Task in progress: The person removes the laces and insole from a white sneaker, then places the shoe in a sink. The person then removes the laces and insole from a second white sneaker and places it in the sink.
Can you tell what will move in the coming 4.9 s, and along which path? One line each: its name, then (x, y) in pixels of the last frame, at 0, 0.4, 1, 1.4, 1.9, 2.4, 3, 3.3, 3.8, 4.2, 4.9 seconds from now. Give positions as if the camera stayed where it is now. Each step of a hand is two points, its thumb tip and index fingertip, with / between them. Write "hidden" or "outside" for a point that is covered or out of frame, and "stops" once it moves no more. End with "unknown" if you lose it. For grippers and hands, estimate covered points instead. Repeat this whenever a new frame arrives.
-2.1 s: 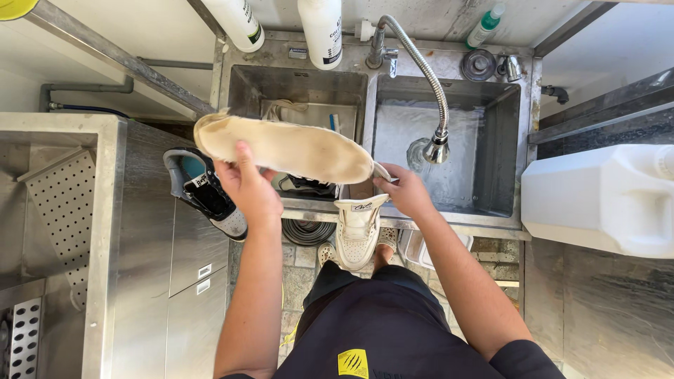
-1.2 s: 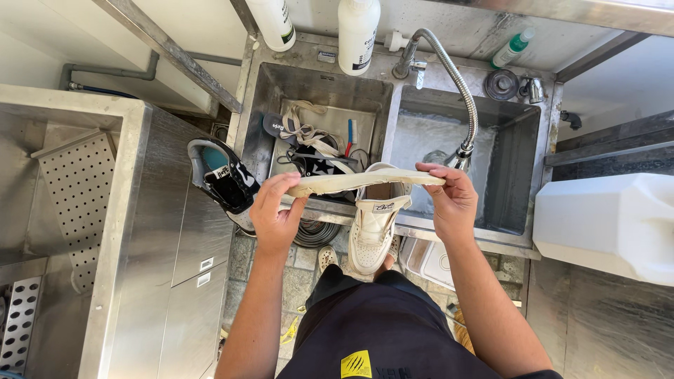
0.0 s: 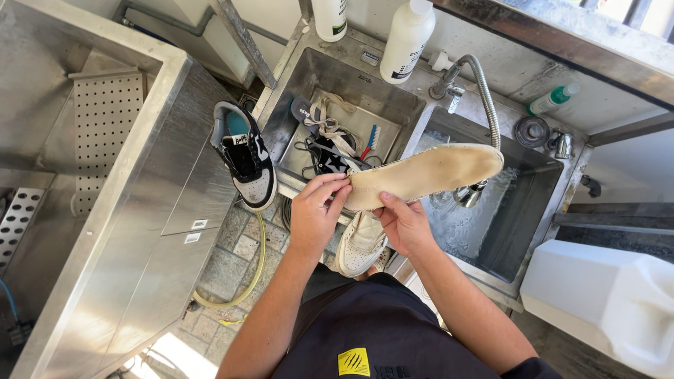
beige insole: (421, 176) (419, 169) (390, 168) (308, 118) (313, 110) stops
white high-top sneaker without laces: (361, 242) (361, 242) (361, 242) (361, 242) (367, 199) (368, 204) (370, 203) (340, 161) (355, 120) (371, 132) (365, 127)
left hand: (350, 189)/(347, 179) (362, 200)/(355, 194) (337, 187)/(337, 185) (293, 140)/(286, 124) (354, 200)/(364, 197) (355, 205)/(366, 176) (365, 246)/(340, 193) (352, 199)/(330, 170) (362, 157)/(339, 129) (360, 172)/(357, 160) (400, 191)/(413, 186)
right hand: (387, 194)/(385, 184) (405, 194)/(403, 187) (405, 181)/(388, 180) (414, 200)/(416, 190) (373, 229)/(381, 221) (370, 243)/(377, 229) (377, 216)/(393, 205) (359, 207)/(361, 191) (458, 270)/(459, 256) outside outside

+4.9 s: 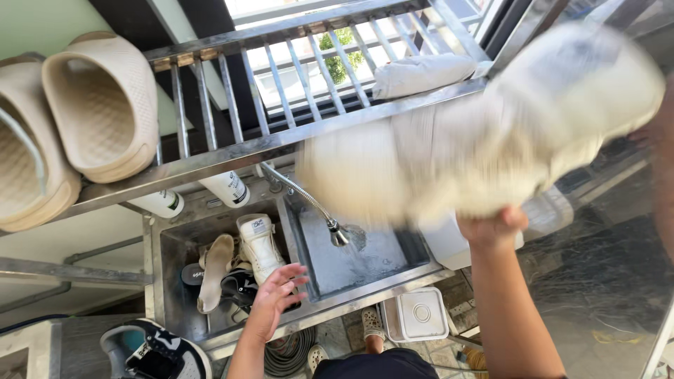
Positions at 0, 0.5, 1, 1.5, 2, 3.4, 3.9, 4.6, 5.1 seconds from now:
white high-top sneaker without laces: (261, 246) (261, 246) (261, 246) (261, 246) (261, 246) (261, 246) (247, 246) (170, 271) (226, 288)
white high-top sneaker with laces: (484, 142) (302, 306) (293, 298) (283, 291) (254, 294) stops
black sneaker with white star: (240, 288) (240, 288) (240, 288) (240, 288) (240, 288) (240, 288) (240, 288) (240, 288) (211, 285)
cream shoelace: hidden (292, 318) (292, 318) (291, 306) (300, 306) (303, 303) (284, 299) (231, 301) (231, 301)
left hand: (287, 284)/(297, 269) (308, 342)/(289, 295) (318, 312)/(279, 301) (305, 315)/(285, 303) (316, 312)/(313, 300) (244, 280)/(234, 277) (249, 265)/(235, 269) (156, 315)/(172, 303) (206, 312)/(225, 302)
right hand: (494, 204)/(484, 159) (338, 279)/(330, 264) (315, 279)/(309, 271) (323, 309)/(321, 295) (326, 305)/(325, 305) (332, 302)/(332, 289) (326, 324)/(327, 321) (274, 344)/(275, 340) (234, 321)/(244, 296)

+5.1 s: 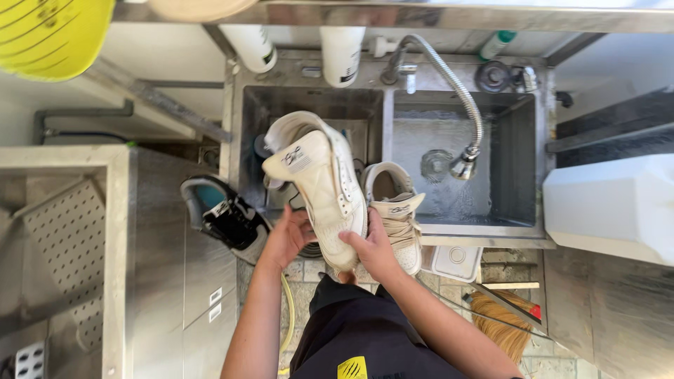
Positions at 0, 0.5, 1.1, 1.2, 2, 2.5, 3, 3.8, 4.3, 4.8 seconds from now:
white high-top sneaker without laces: (321, 189) (374, 204) (416, 197) (411, 196) (438, 208) (452, 210) (327, 210) (288, 223) (298, 220) (289, 173)
black sneaker with white star: (305, 180) (296, 176) (239, 133) (247, 140) (344, 167) stops
teal and dark gray insole: (259, 149) (259, 149) (261, 149) (262, 149) (265, 148) (337, 168) (334, 154) stops
left hand: (295, 206)/(310, 202) (316, 168)/(305, 164) (242, 131)/(239, 125) (253, 136)/(247, 137) (285, 154)/(256, 148) (351, 179)/(342, 163) (286, 212)/(302, 197) (255, 236)/(295, 206) (270, 215)/(303, 202) (280, 163)/(270, 162)
right hand: (341, 236)/(350, 210) (428, 252)/(403, 219) (460, 243)/(433, 217) (455, 242)/(428, 216) (473, 263)/(442, 235) (479, 269)/(451, 237) (370, 248)/(357, 218) (325, 264)/(332, 222) (332, 247)/(334, 214) (402, 244)/(408, 245)

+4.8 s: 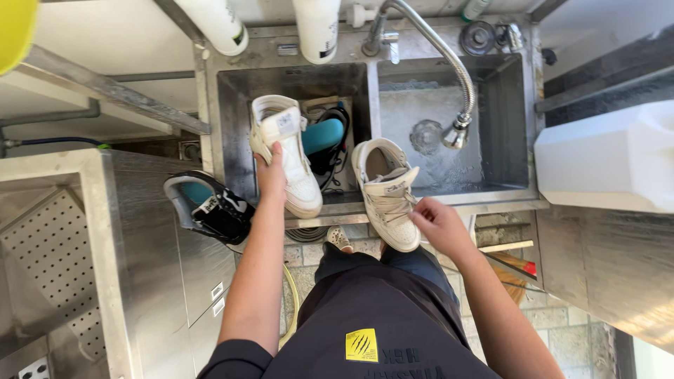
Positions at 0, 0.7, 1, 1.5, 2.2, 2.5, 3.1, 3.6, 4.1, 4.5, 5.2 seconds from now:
white high-top sneaker with laces: (388, 195) (429, 197) (432, 189) (430, 188) (417, 215) stops
cream shoelace: (397, 204) (414, 209) (431, 203) (445, 205) (452, 234) (434, 226) (418, 198) (426, 200) (428, 203) (425, 202) (423, 200)
left hand: (277, 146)/(265, 146) (388, 200)/(384, 187) (371, 204)/(366, 195) (378, 197)/(376, 190) (437, 244)/(428, 224) (402, 227)/(398, 219) (388, 195)/(382, 176) (398, 200)/(396, 190) (408, 201)/(404, 188) (402, 201)/(398, 195) (403, 199)/(401, 193)
right hand: (410, 217)/(415, 217) (418, 182)/(412, 173) (421, 186)/(411, 164) (433, 214)/(436, 202) (442, 232)/(432, 222) (429, 229)/(426, 223) (424, 181)/(431, 183) (414, 200)/(408, 183) (411, 198)/(410, 187) stops

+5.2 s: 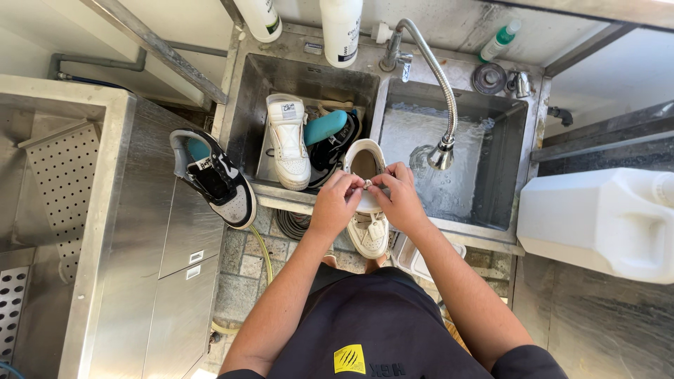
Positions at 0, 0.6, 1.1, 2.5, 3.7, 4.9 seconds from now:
cream shoelace: (368, 184) (363, 180) (362, 182) (363, 181) (359, 210) (365, 214)

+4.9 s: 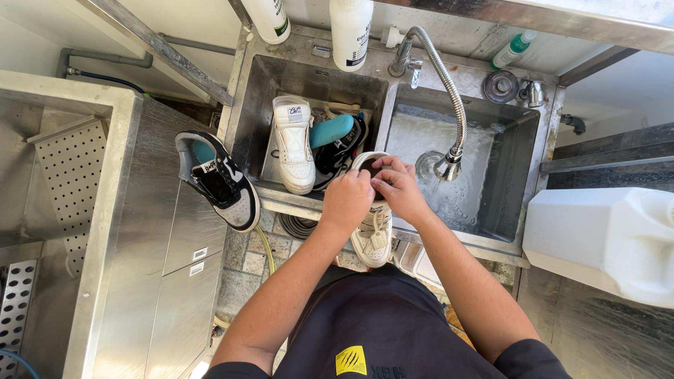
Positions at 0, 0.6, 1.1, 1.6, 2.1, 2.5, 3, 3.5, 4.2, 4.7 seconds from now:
cream shoelace: (374, 218) (369, 221) (368, 223) (371, 227) (372, 232) (372, 229) (375, 232) (368, 188) (369, 189) (359, 205)
left hand: (371, 186)/(365, 183) (372, 185)/(367, 180) (369, 183)/(369, 180) (372, 185)/(368, 180) (371, 188)/(371, 182) (368, 187)/(363, 184) (366, 198)/(365, 195) (365, 183)/(363, 182) (361, 178)/(366, 183) (325, 179)/(328, 175)
right hand: (374, 184)/(373, 185) (374, 186)/(373, 186) (375, 186)/(374, 183) (377, 189)/(375, 186) (376, 193)/(369, 183) (374, 197)/(370, 192) (375, 197)/(373, 194) (375, 199)/(373, 198) (384, 196)/(380, 192) (406, 192)/(410, 178)

